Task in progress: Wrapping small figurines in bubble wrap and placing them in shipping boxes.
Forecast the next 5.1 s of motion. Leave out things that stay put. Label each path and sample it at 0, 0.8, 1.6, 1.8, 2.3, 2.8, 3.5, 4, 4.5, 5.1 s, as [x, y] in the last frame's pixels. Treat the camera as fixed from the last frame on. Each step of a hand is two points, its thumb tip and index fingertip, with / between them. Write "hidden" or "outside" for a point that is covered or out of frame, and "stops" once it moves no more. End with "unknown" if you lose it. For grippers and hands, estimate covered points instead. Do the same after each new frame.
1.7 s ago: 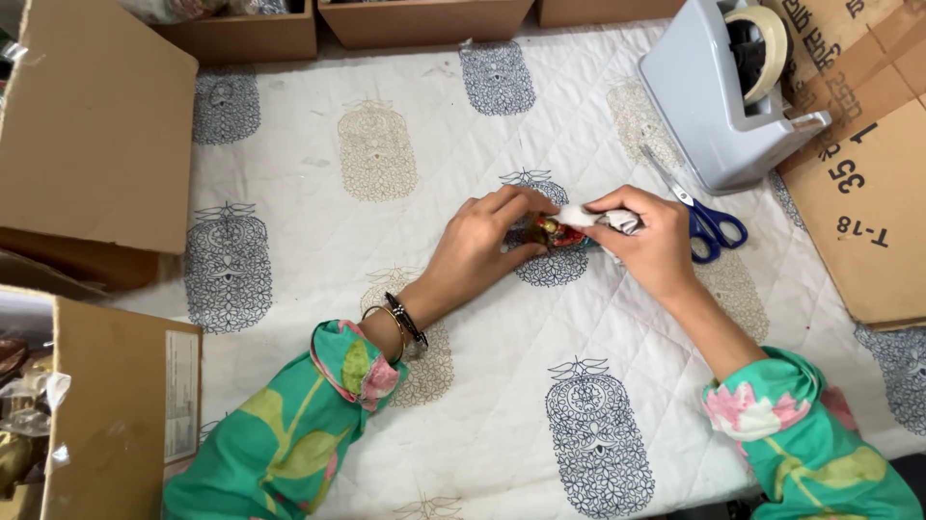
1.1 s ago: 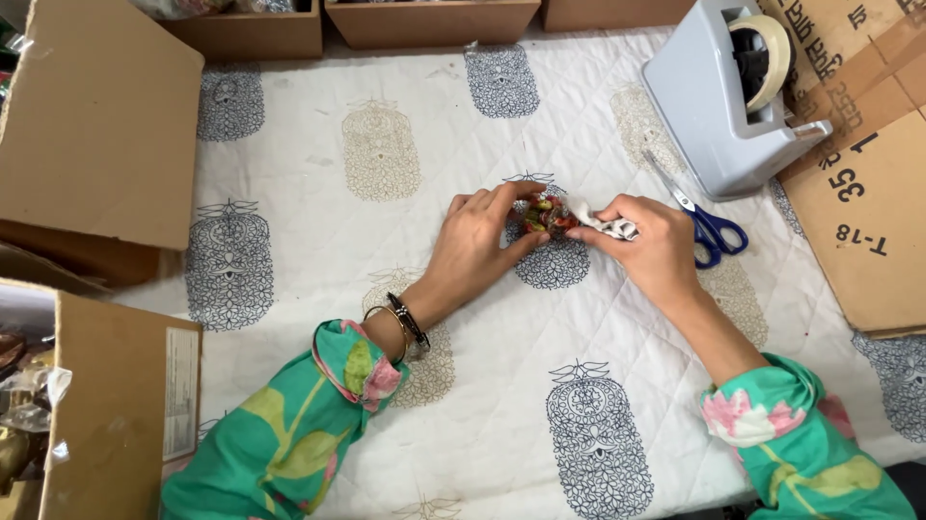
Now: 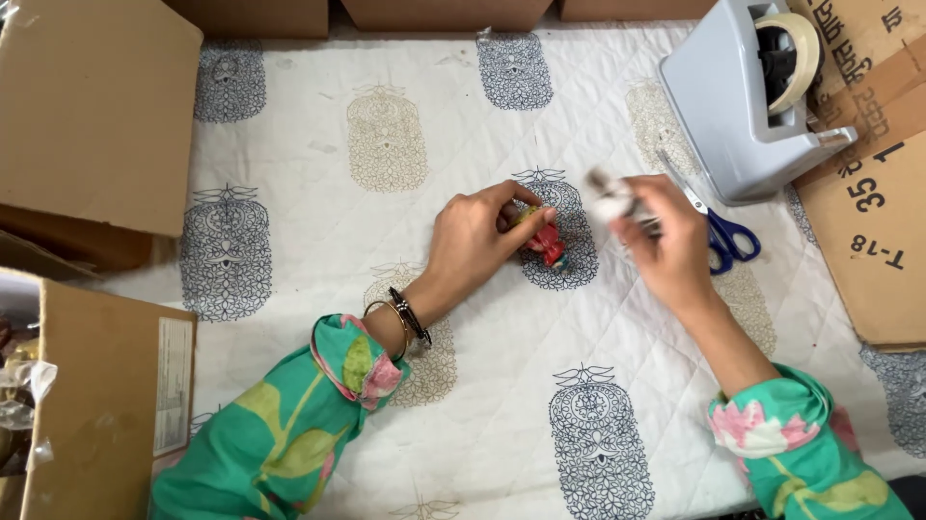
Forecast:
small colorful painted figurine: [543, 237] [545, 203] [550, 215] [553, 219] [554, 231] [566, 238] [547, 201] [545, 194] [547, 194] [541, 199]
white wiping cloth: [615, 204] [608, 231] [588, 221] [603, 224] [582, 225] [591, 226] [734, 165] [779, 195] [770, 211] [770, 211]
left hand: [552, 215]/[531, 207] [538, 231]/[528, 178] [558, 235]/[531, 175] [560, 241]/[534, 205] [557, 261]/[542, 212] [556, 267]/[555, 215] [536, 223]/[535, 181] [546, 228]/[536, 166] [544, 224]/[539, 169] [540, 221]/[529, 169]
right hand: [593, 215]/[615, 195] [593, 255]/[597, 219] [582, 242]/[589, 206] [589, 227]/[589, 220] [578, 243]/[585, 205] [587, 235]/[592, 209] [742, 169]/[765, 159] [787, 195]/[802, 186] [833, 143]/[851, 120] [864, 25]/outside

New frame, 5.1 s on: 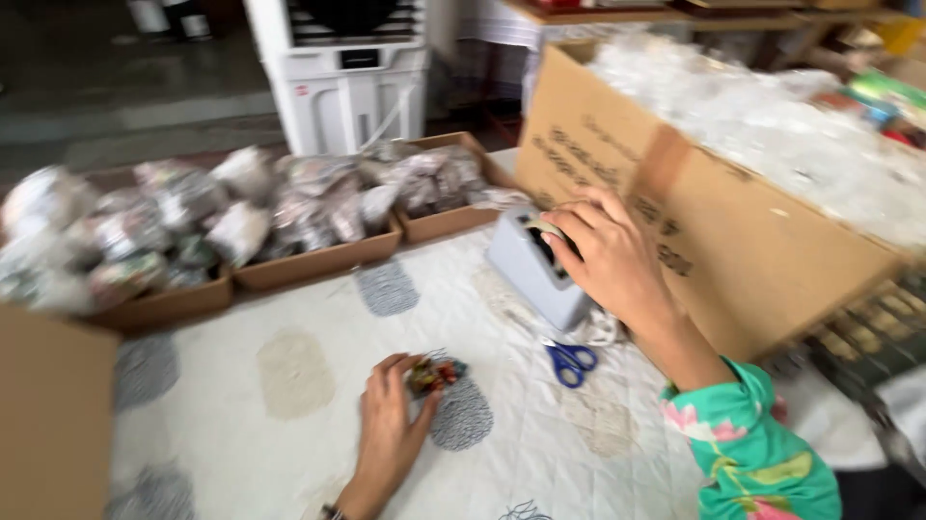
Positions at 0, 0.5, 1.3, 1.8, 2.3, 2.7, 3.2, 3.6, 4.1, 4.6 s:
small colorful painted figurine: [434, 376] [447, 369] [455, 362] [458, 359] [461, 371] stops
clear bubble wrap sheet: hidden hidden hidden hidden hidden [831, 167] [856, 153] [838, 166] [802, 136] [799, 135]
left hand: [435, 397]/[412, 360] [435, 394]/[415, 356] [434, 396]/[412, 355] [435, 394]/[411, 357] [420, 380]/[398, 368] [640, 285]/[650, 263] [817, 199]/[824, 149] [847, 137]/[828, 113] [782, 68]/[763, 81] [772, 68]/[758, 70]
right hand: [553, 239]/[555, 221] [890, 219]/[906, 224] [827, 241]/[790, 202] [791, 174]/[779, 178] [792, 186]/[830, 177] [830, 167]/[804, 147] [871, 131]/[851, 112] [860, 145]/[847, 125] [830, 162]/[826, 129] [811, 190]/[813, 136]

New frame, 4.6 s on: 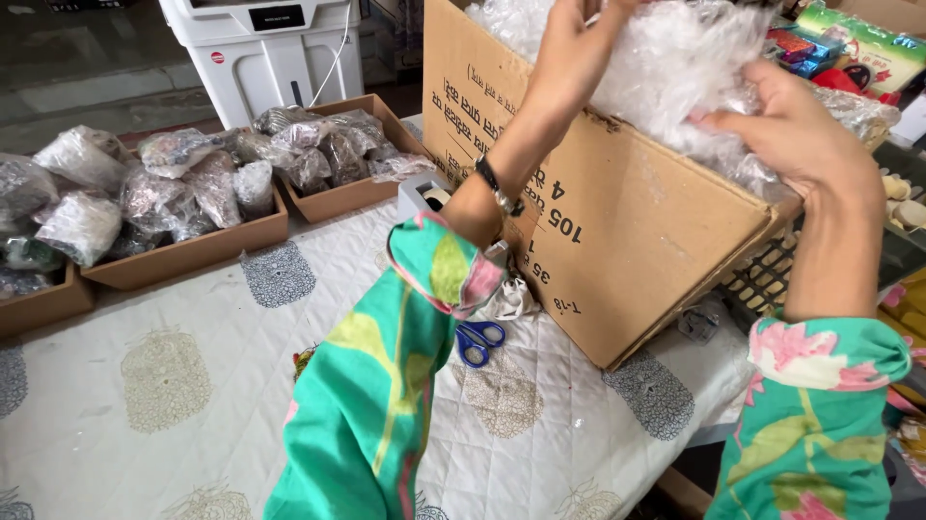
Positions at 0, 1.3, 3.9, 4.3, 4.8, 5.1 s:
clear bubble wrap sheet: [673, 69] [680, 88] [641, 88] [663, 117] [614, 100] [610, 116]
left hand: outside [621, 32]/[588, 37] unknown
right hand: [690, 132]/[690, 70] [769, 51]/[756, 32] [719, 85]/[710, 77] [743, 91]/[725, 60] [707, 156]/[694, 118] [696, 153]/[678, 123]

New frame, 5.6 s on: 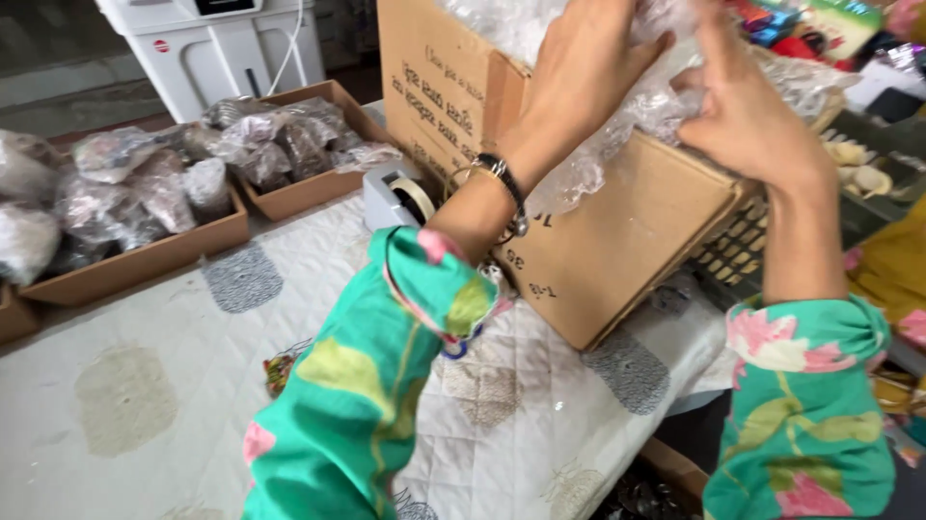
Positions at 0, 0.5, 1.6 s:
clear bubble wrap sheet: [637, 101] [707, 53] [715, 43]
left hand: [665, 28]/[636, 2] [696, 91]/[675, 92] [789, 77]/[790, 60]
right hand: [691, 121]/outside [731, 74]/outside [705, 75]/outside

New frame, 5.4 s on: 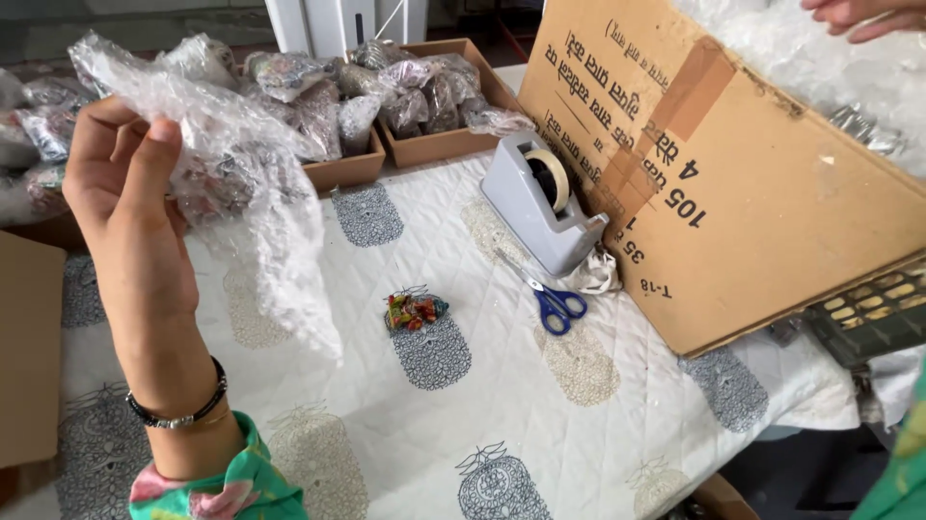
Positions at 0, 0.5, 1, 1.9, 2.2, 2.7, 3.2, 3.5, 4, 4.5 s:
clear bubble wrap sheet: [253, 166] [266, 165] [321, 184] [397, 232] [400, 243] [404, 279] [392, 258] [394, 225] [361, 286] [350, 313]
left hand: [167, 122]/[151, 119] [186, 120]/[172, 106] [253, 133]/[248, 116] [361, 213]/[349, 166] [377, 219]/[352, 167] [398, 215]/[391, 184] [332, 172]/[323, 166] [263, 146]/[255, 136] [304, 164]/[297, 147] [332, 191]/[331, 176]
right hand: [815, 27]/[800, 0] [750, 82]/[735, 74] outside [422, 164]/[419, 126] [436, 157]/[435, 118] [402, 171]/[394, 151] [405, 224]/[396, 150] [436, 221]/[413, 189] [404, 246]/[387, 169] [391, 213]/[389, 176]

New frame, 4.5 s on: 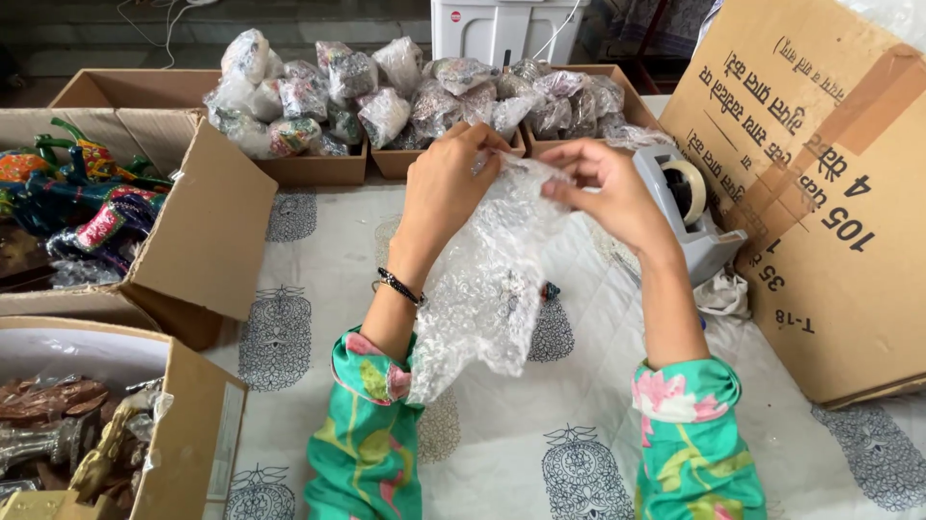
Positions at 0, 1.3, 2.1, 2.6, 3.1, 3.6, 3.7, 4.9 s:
clear bubble wrap sheet: [485, 274] [533, 284] [534, 295] [529, 296] [526, 291] [513, 293] [519, 299] [534, 309]
left hand: [499, 160]/[500, 148] [536, 171]/[524, 162] [514, 173]/[517, 143] [528, 187]/[523, 151] [519, 179]/[514, 142] [529, 187]/[522, 176] [518, 167]/[515, 157] [456, 128]/[446, 132]
right hand: [542, 190]/[544, 160] [548, 192]/[545, 163] [560, 178]/[553, 178] [542, 187]/[542, 173] [541, 195]/[538, 163] [542, 200]/[541, 149] [541, 204]/[539, 148] [537, 216]/[530, 156]

